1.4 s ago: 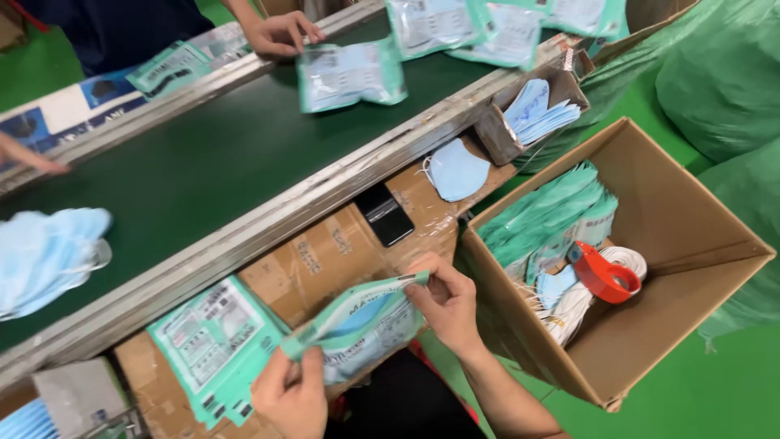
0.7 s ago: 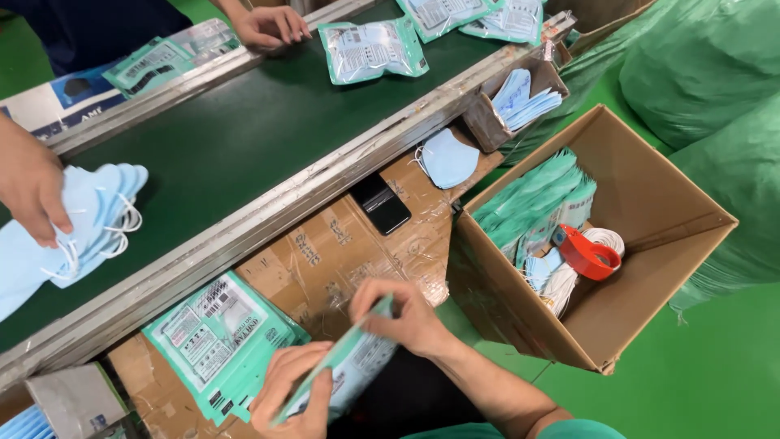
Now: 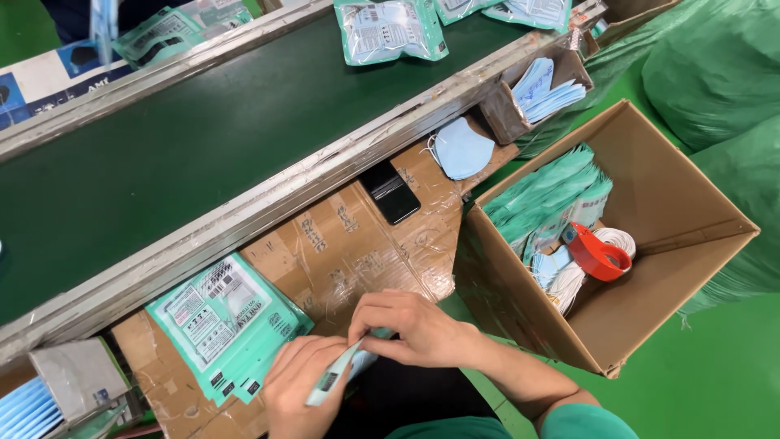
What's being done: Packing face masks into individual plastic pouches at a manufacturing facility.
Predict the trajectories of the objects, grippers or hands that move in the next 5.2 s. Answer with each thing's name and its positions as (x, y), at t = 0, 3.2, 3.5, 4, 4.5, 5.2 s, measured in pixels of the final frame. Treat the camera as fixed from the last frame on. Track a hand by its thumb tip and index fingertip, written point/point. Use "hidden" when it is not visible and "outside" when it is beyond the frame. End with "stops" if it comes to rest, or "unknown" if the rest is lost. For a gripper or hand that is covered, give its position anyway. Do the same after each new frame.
green plastic mask pouch: (347, 363) (300, 139) stops
bunch of blue face masks: hidden hidden hidden outside outside (309, 376)
left hand: (343, 358)/(338, 347) (263, 346)/(250, 328) (122, 384)/(95, 386) (44, 354)/outside outside (302, 388)/(243, 354)
right hand: (364, 345)/(360, 336) (416, 154)/(402, 150) (216, 306)/(202, 281) outside unknown

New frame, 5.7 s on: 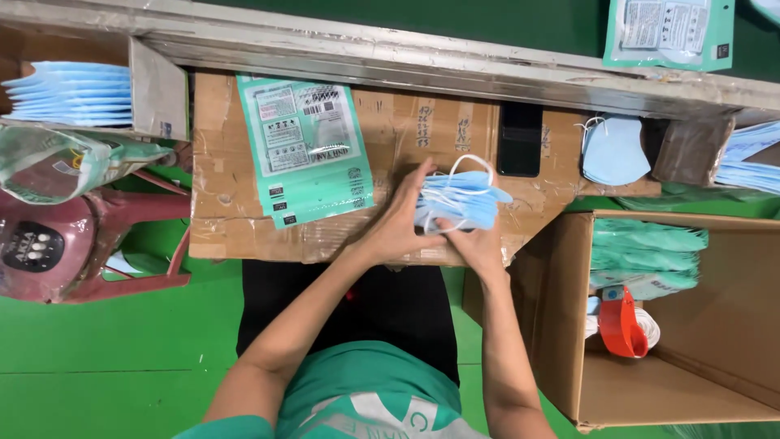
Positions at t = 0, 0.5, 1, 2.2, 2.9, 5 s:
green plastic mask pouch: (305, 134) (305, 134) (305, 134) (299, 143) (342, 120) (321, 331)
bunch of blue face masks: (461, 201) (455, 199) (464, 192) (356, 201) (373, 197) (306, 363)
left hand: (444, 242)/(424, 156) (442, 216)/(443, 168) (451, 219)/(433, 143) (331, 177)/(330, 166) (356, 187)/(345, 162) (355, 267)/(350, 253)
right hand: (435, 223)/(492, 167) (452, 220)/(497, 156) (461, 203)/(498, 159) (392, 174)/(394, 171) (406, 172)/(420, 147) unknown

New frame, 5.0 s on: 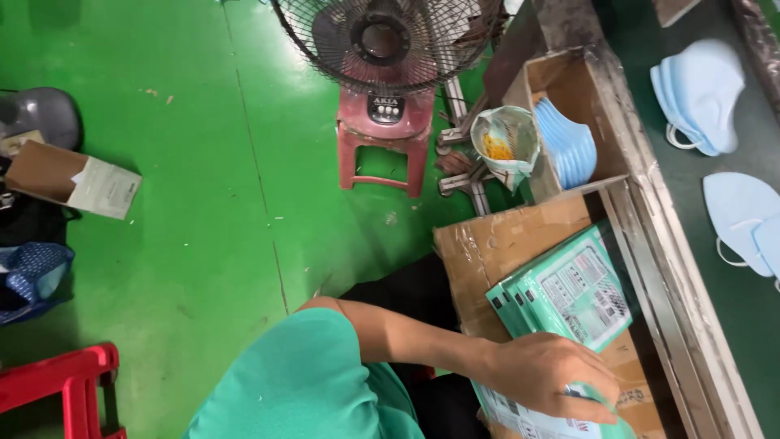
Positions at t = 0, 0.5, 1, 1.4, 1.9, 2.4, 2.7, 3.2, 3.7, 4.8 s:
green plastic mask pouch: (546, 412) outside (581, 426) (600, 436) (703, 356) outside outside stops
green plastic mask pouch: (575, 293) (575, 293) (575, 293) (575, 293) (575, 293) (575, 293) (575, 293) (602, 281) (623, 301) (623, 301)
stack of empty green pouches: (564, 296) (564, 296) (564, 296) (564, 296) (564, 296) (564, 296) (601, 290) (606, 288) (632, 305) (632, 305)
bunch of blue face masks: (536, 417) outside (589, 422) (616, 400) (662, 361) outside outside stops
bunch of blue face masks: (700, 98) (700, 98) (700, 98) (700, 98) (700, 98) hidden hidden hidden hidden outside
left hand: (602, 425)/(598, 409) (573, 438)/(582, 430) outside/(581, 428) outside/(604, 434) (618, 312)/(631, 312) (578, 272)/(592, 244) (580, 263)/(580, 232) (572, 259)/(581, 230) (573, 266)/(592, 247) outside

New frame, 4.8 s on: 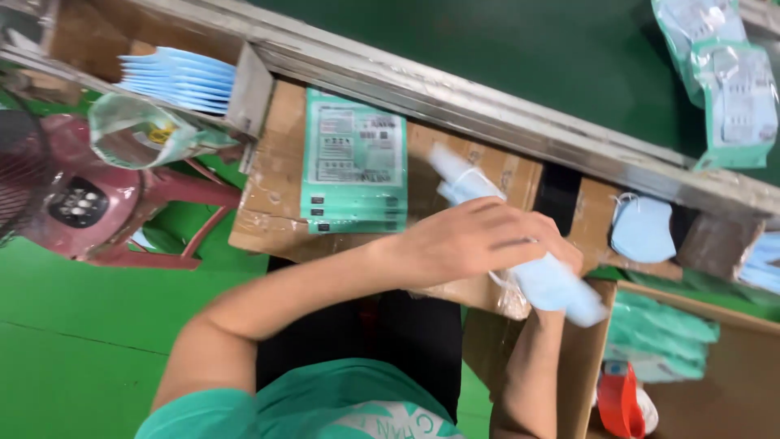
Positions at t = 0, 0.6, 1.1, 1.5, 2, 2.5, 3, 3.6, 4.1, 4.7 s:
green plastic mask pouch: (356, 149) (356, 149) (356, 149) (356, 149) (353, 155) (365, 166) (429, 158) (378, 156) (434, 219) (447, 270)
bunch of blue face masks: (524, 244) (486, 246) (484, 241) (485, 234) (471, 224) (386, 235) (421, 238) (423, 216) (440, 218) (465, 275)
left hand: (500, 262)/(531, 249) (459, 261)/(462, 214) (467, 270)/(457, 198) (467, 253)/(460, 196) (351, 203)/(356, 193) (370, 209)/(374, 199) (372, 217)/(352, 185) (404, 226)/(402, 216) (442, 303)/(448, 296) (398, 254)/(404, 240)
right hand: (514, 241)/(529, 222) (483, 254)/(535, 221) (463, 261)/(524, 219) (482, 256)/(507, 230) (499, 225)/(504, 206) (414, 226)/(418, 216) (443, 226)/(449, 214) (437, 253)/(438, 236) (462, 254)/(468, 245) (492, 265)/(502, 256)

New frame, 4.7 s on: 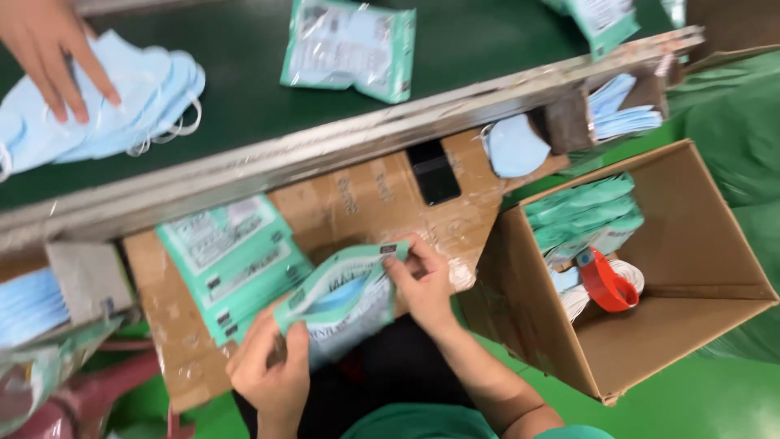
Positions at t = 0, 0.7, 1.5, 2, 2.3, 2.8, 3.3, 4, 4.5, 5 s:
green plastic mask pouch: (345, 299) (359, 329) (373, 336) (353, 329) (358, 293) (474, 45) stops
bunch of blue face masks: (341, 305) (375, 331) (384, 340) (362, 337) (367, 299) (466, 40) stops
bunch of blue face masks: hidden hidden hidden hidden hidden hidden hidden outside outside (103, 70)
left hand: (291, 319)/(286, 305) (304, 327)/(305, 322) (350, 335)/(346, 330) (292, 330)/(293, 322) (247, 315)/(248, 297) (380, 297)/(365, 259) (457, 309)/(455, 296) (385, 191)/(382, 189) (381, 202)/(375, 196) (163, 107)/(56, 40)
right hand: (389, 260)/(392, 247) (373, 297)/(379, 294) (362, 334)/(366, 326) (385, 300)/(387, 291) (411, 284)/(403, 248) (413, 175)/(414, 140) (364, 234)/(356, 227) (381, 199)/(375, 198) (379, 205)/(373, 203) (372, 210)/(365, 210)

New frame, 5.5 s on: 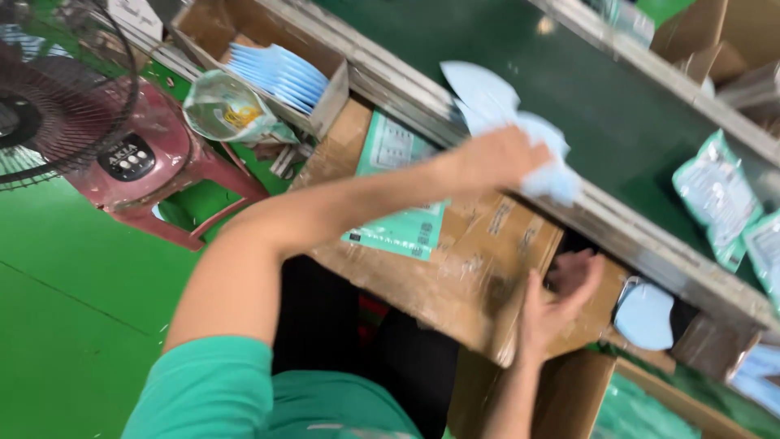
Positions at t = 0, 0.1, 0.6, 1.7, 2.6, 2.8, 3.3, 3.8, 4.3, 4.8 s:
bunch of blue face masks: (518, 137) (532, 234) (487, 308) (472, 284) (462, 300) (468, 306) (452, 276) (433, 256) (437, 263) (478, 281)
left hand: (524, 166)/(537, 157) (532, 254)/(541, 246) (462, 317)/(481, 265) (470, 297)/(473, 268) (464, 306)/(464, 286) (467, 307)/(465, 291) (431, 260)/(429, 267) (413, 249)/(412, 254) (419, 253)/(421, 256) (452, 258)/(452, 242)
right hand: (534, 270)/(587, 257) (533, 279)/(591, 259) (473, 321)/(541, 284) (492, 304)/(503, 301) (482, 315)/(482, 316) (479, 317)/(481, 318) (542, 343)/(533, 318) (532, 335)/(526, 314) (529, 332)/(521, 312) (549, 338)/(542, 313)

